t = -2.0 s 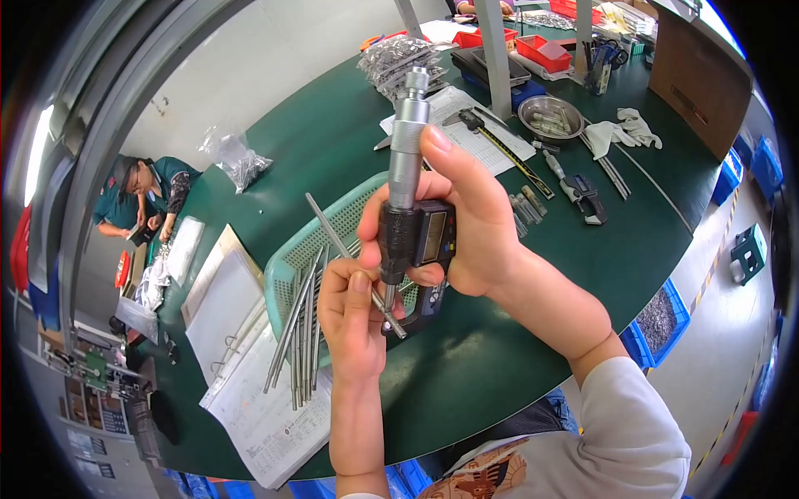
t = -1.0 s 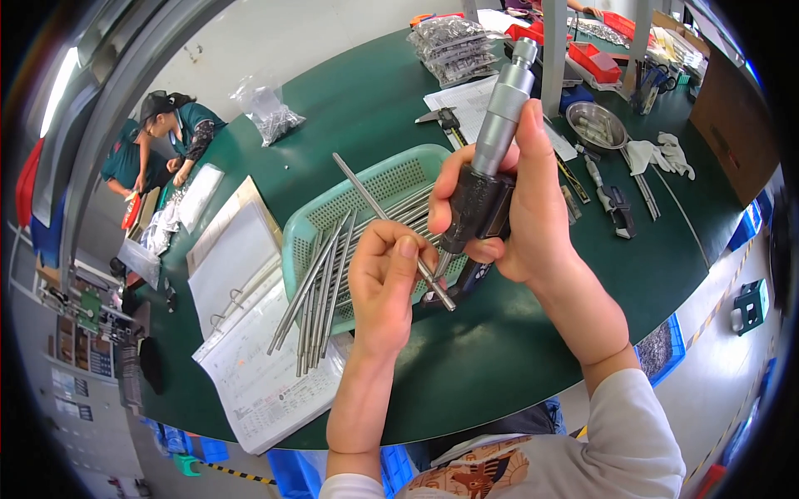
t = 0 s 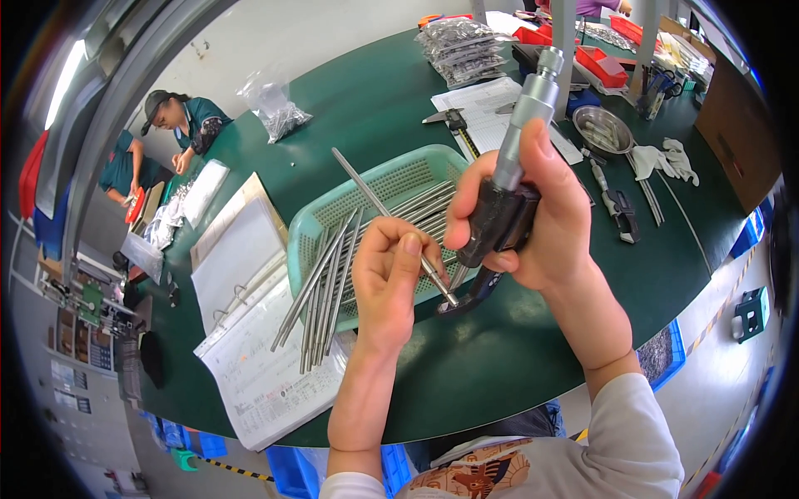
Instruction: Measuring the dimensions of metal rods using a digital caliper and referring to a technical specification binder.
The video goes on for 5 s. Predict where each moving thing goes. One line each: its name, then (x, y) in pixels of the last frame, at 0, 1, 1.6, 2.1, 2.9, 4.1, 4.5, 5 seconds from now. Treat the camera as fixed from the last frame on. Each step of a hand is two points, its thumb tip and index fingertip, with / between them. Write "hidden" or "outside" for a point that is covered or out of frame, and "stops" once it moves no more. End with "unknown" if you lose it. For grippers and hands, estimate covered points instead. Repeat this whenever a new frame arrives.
digital micrometer: (502, 210) (466, 208) (655, 239) hidden hidden hidden hidden hidden
steel rod: (395, 225) (402, 231) (386, 262) stops
left hand: (411, 237)/(419, 239) (398, 236)/(407, 243) (399, 271)/(400, 277) (328, 388)/(325, 384) (279, 402)/(253, 384) (280, 402)/(255, 386) (279, 403)/(251, 388) (279, 403)/(246, 389)
right hand: (546, 113)/(455, 207) (511, 109)/(432, 205) (659, 213)/(652, 222) (667, 192)/(665, 201) (660, 193)/(666, 185) (683, 187)/(683, 176) (684, 190)/(686, 181) (653, 184)/(658, 178)

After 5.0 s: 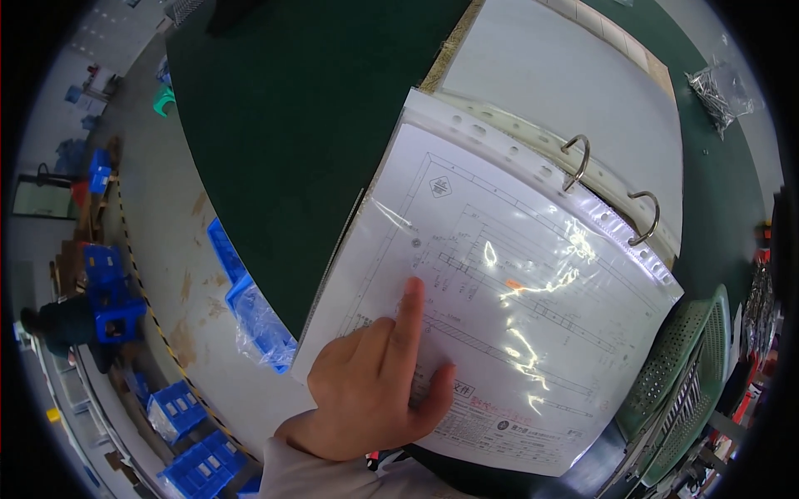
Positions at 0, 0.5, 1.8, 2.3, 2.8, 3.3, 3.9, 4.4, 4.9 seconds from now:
left hand: (434, 363)/(413, 283) (404, 363)/(378, 341) outside outside (506, 485)/outside (404, 305)/(401, 275) (405, 315)/(398, 267) (409, 325)/(409, 271) (406, 328)/(409, 271)
right hand: (641, 479)/(643, 480) outside (644, 488)/(642, 487) (638, 485)/(651, 482) (636, 487)/(648, 482) (635, 484)/(650, 481) (640, 490)/(647, 492) (642, 484)/(649, 486) (645, 476)/(653, 477)

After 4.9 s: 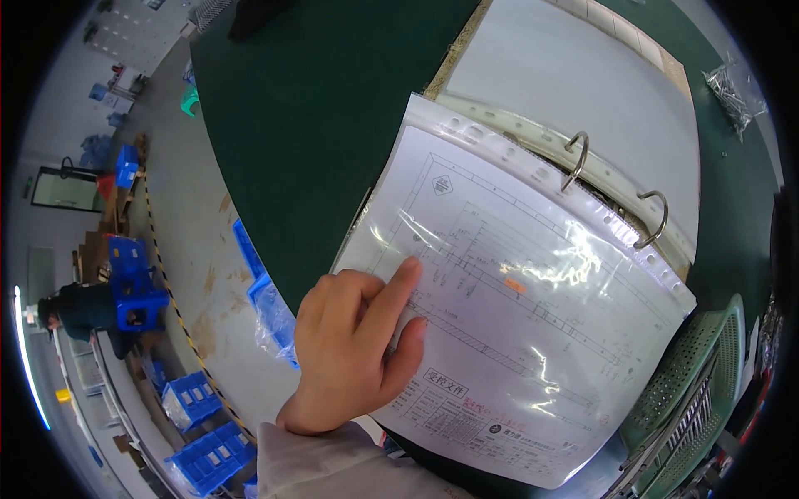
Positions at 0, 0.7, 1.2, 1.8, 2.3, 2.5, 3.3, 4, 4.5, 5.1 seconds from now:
left hand: (409, 323)/(411, 267) (408, 324)/(437, 290) (392, 333)/(447, 294) (401, 346)/(432, 294) (459, 358)/(491, 319) (469, 377)/(498, 332) outside outside outside outside/(366, 498)
right hand: (650, 494)/(657, 495) (659, 482)/(666, 484) outside outside stops

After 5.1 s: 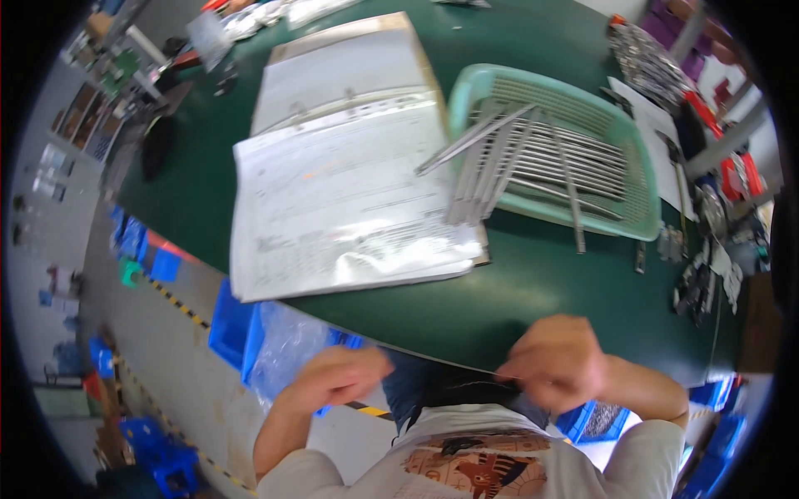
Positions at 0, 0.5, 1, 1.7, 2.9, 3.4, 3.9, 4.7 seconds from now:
steel rod: (568, 181) (568, 181) (534, 179) (577, 165) (523, 256) (451, 230) (423, 239) (558, 227)
short digital caliper: (679, 178) (679, 178) (669, 174) (733, 190) (703, 244) (685, 248) (676, 251) (676, 295)
left hand: (351, 373)/(360, 407) (571, 158)/(530, 158) (538, 177)/(526, 184) (533, 118)/(541, 141) (548, 267)/(551, 267) (499, 259)/(488, 263) (497, 263)/(488, 276) (551, 204)/(562, 235)
right hand: (533, 371)/(513, 369) (688, 308)/(686, 300) (667, 176)/(667, 178) (725, 189)/(718, 202) (671, 248)/(696, 246) (662, 264)/(691, 242) (657, 271)/(679, 248) (653, 315)/(680, 289)

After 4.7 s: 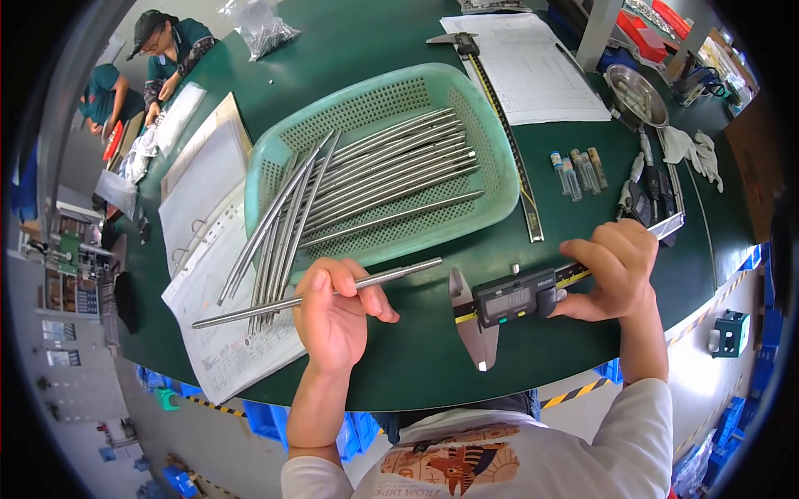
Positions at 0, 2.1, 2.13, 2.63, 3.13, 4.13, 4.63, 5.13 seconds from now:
steel rod: (321, 296) (315, 306) (315, 306) (318, 306) hidden hidden (328, 305) (335, 317)
short digital caliper: (553, 282) (528, 292) (528, 292) (529, 294) (523, 294) (521, 300) (521, 298) (542, 322)
left hand: (314, 273)/(345, 292) (314, 278)/(340, 306) stops
right hand: (545, 305)/(581, 252) (524, 310)/(554, 267) (524, 310)/(554, 267) (528, 307)/(551, 270) (529, 307)/(548, 271) (519, 315)/(555, 279) (527, 313)/(548, 278) (523, 331)/(552, 279)

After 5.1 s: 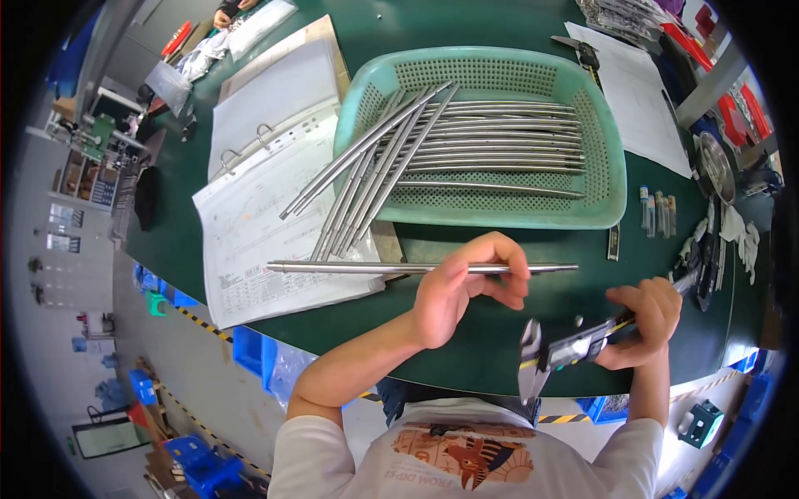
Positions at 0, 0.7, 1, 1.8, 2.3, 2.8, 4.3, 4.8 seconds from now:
steel rod: (424, 268) (451, 288) (485, 272) (481, 272) (479, 272) (486, 269) (485, 271) (485, 277)
short digital caliper: (604, 333) (583, 341) (602, 320) (584, 314) (585, 313) (583, 320) (577, 312) (580, 318)
left hand: (459, 248)/(518, 271) (476, 251)/(537, 292) (472, 247)/(521, 257) (457, 241)/(511, 263) (460, 245)/(512, 264) (461, 241)/(514, 265) (457, 248)/(511, 263) (463, 241)/(520, 274)
right hand: (587, 336)/(621, 297) (586, 299)/(598, 285) (605, 290)/(625, 266) (577, 336)/(604, 296) (580, 332)/(603, 296) (574, 337)/(612, 309) (579, 331)/(601, 298) (570, 338)/(609, 308)

